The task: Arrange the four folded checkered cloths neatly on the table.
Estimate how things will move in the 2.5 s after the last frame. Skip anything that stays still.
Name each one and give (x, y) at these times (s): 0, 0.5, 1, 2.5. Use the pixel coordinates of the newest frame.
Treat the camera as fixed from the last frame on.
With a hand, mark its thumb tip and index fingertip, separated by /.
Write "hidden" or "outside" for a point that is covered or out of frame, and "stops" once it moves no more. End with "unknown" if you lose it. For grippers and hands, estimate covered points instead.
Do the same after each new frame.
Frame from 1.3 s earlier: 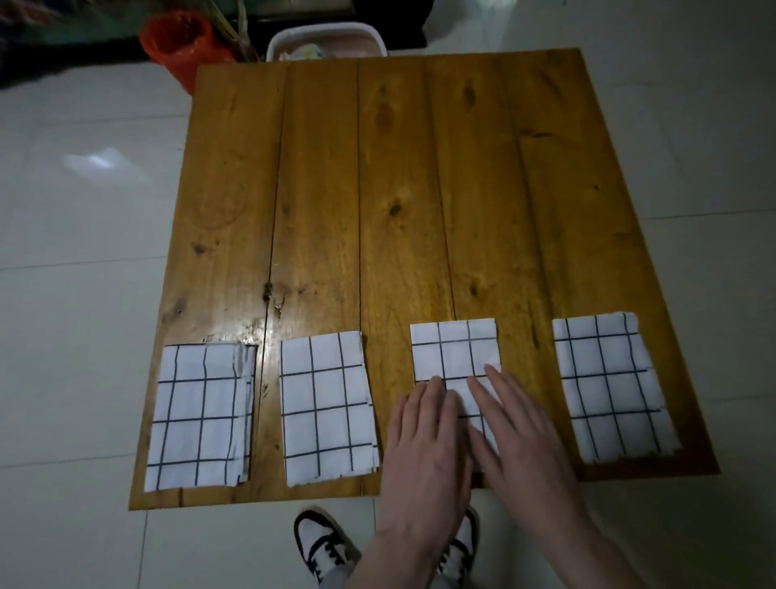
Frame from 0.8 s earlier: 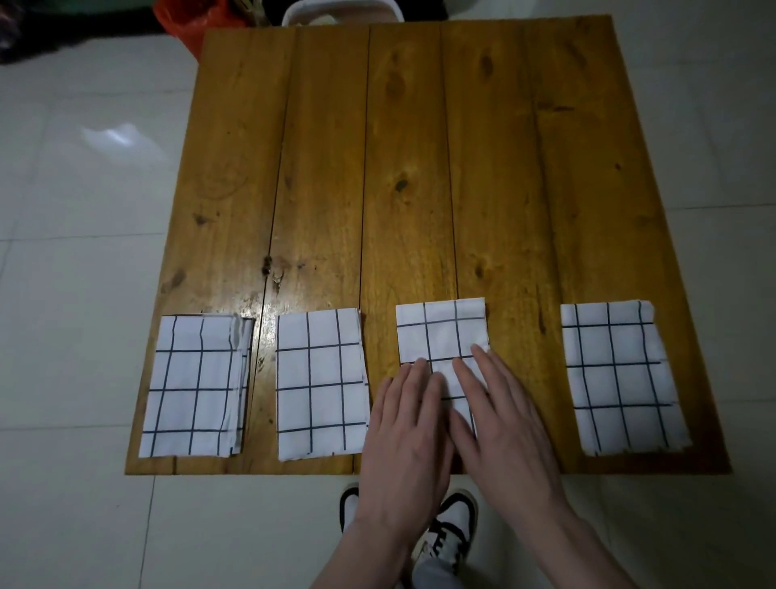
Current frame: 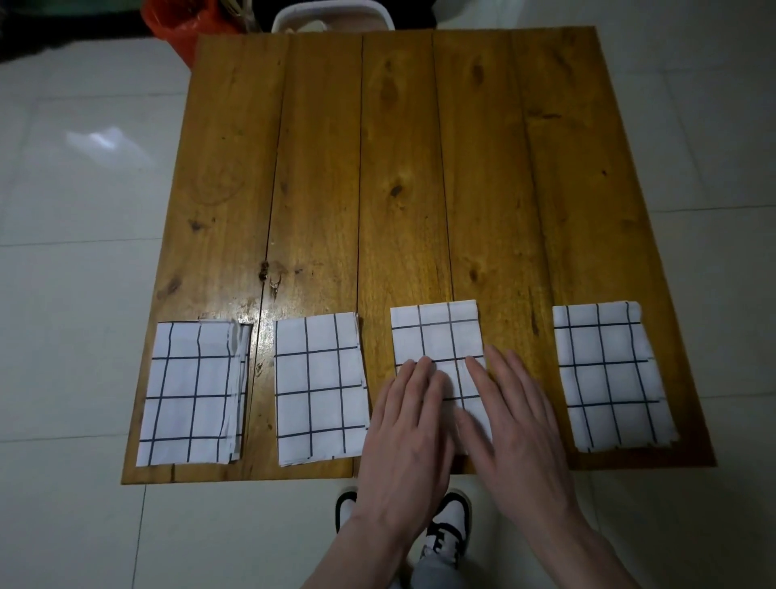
folded white checkered cloth: (611, 375) (611, 375) (600, 374) (586, 364)
left hand: (446, 424)/(436, 374) (557, 404)/(541, 360) (596, 416)/(580, 366) (583, 396)/(558, 345)
right hand: (463, 409)/(473, 359) (579, 386)/(582, 339) (619, 408)/(611, 357) (614, 384)/(616, 328)

